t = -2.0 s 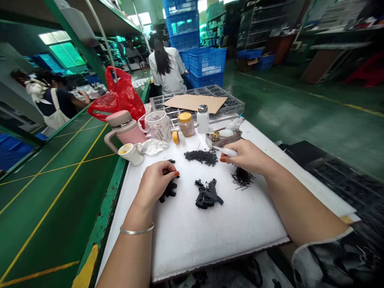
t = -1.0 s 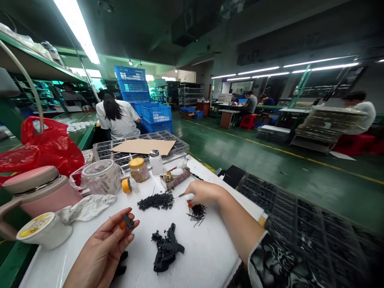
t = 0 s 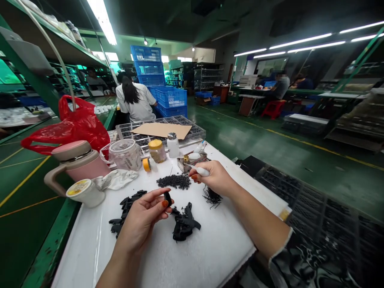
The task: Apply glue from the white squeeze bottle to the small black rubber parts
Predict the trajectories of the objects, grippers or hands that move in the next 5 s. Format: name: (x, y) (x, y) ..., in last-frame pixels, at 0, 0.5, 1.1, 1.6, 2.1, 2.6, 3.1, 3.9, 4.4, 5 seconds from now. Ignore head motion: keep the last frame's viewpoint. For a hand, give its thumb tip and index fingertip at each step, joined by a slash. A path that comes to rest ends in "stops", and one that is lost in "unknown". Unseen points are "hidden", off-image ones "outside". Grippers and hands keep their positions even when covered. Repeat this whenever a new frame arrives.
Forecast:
white squeeze glue bottle: (202, 171) (192, 189) (187, 198) (186, 200) (183, 204) (190, 195) (194, 187) (200, 173) stops
left hand: (171, 200)/(169, 189) (173, 201)/(171, 197) (173, 202)/(170, 197) (174, 203)/(168, 196) (176, 207)/(170, 195) (171, 206)/(172, 199) (165, 201)/(168, 195) (164, 198)/(156, 185) (167, 202)/(161, 184) (166, 202)/(161, 184)
right hand: (193, 177)/(190, 178) (182, 196)/(181, 198) (183, 201)/(182, 202) (183, 202)/(182, 204) (180, 204)/(182, 203) (174, 203)/(180, 204) unknown

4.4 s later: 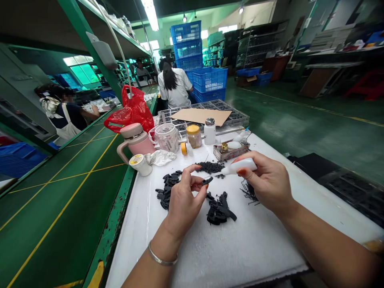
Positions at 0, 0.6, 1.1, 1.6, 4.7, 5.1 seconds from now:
white squeeze glue bottle: (242, 166) (245, 164) (231, 168) (221, 176) (242, 162) (248, 173)
small black rubber part: (207, 181) (207, 180) (208, 181) (212, 189) hidden hidden
left hand: (205, 186)/(200, 168) (204, 186)/(200, 168) (203, 184)/(197, 165) (206, 188)/(211, 168) (207, 163)/(200, 161) (202, 171)/(198, 172)
right hand: (235, 166)/(235, 166) (238, 164)/(238, 164) (221, 173)/(223, 169) (215, 188)/(214, 180) (229, 163)/(227, 169) (228, 177)/(229, 184)

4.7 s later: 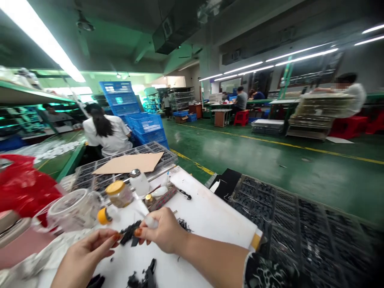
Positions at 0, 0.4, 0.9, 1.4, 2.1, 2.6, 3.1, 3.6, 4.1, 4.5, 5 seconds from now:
white squeeze glue bottle: (151, 222) (150, 239) (144, 251) (140, 258) (138, 264) (139, 261) (139, 252) (138, 252) (137, 256) stops
left hand: (120, 236)/(117, 234) (97, 265)/(96, 266) (113, 277)/(111, 276) (114, 281)/(111, 285) (117, 284)/(115, 286) (114, 285)/(111, 287) (113, 283)/(109, 287) (110, 287)/outside outside outside outside
right hand: (127, 239)/(139, 238) (125, 260)/(133, 265) (118, 280)/(131, 282) outside outside outside/(132, 287) (114, 286)/outside (119, 281)/(135, 286) (121, 287)/outside outside outside

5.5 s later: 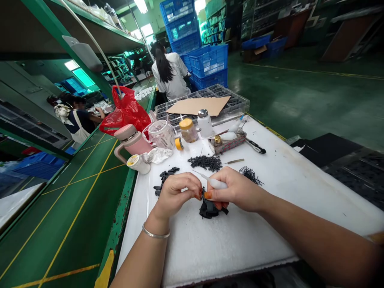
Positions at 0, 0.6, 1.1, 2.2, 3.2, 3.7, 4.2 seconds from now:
white squeeze glue bottle: (217, 184) (219, 176) (232, 172) (225, 158) stops
left hand: (201, 193)/(200, 199) (194, 180)/(190, 172) (170, 164)/(172, 165) unknown
right hand: (203, 197)/(214, 202) (204, 186)/(213, 189) (226, 186)/(234, 186) (213, 161)/(224, 166) stops

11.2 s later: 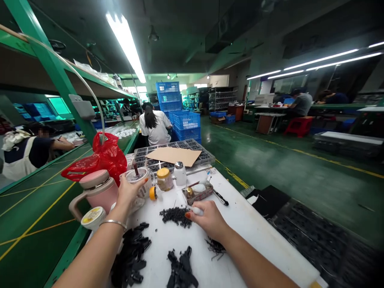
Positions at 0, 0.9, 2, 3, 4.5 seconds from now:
white squeeze glue bottle: (197, 211) (200, 208) (204, 232) (210, 214) (172, 239)
small black rubber part: hidden (145, 242) (131, 224) (146, 234) (155, 234)
left hand: (147, 178)/(133, 172) (146, 244)/(148, 243) (131, 228)/(133, 214) (145, 240)/(147, 231) (157, 241)/(157, 233)
right hand: (188, 213)/(198, 219) (189, 210)/(196, 216) (210, 241)/(209, 242) (207, 221)/(208, 224) (168, 240)/(168, 243)

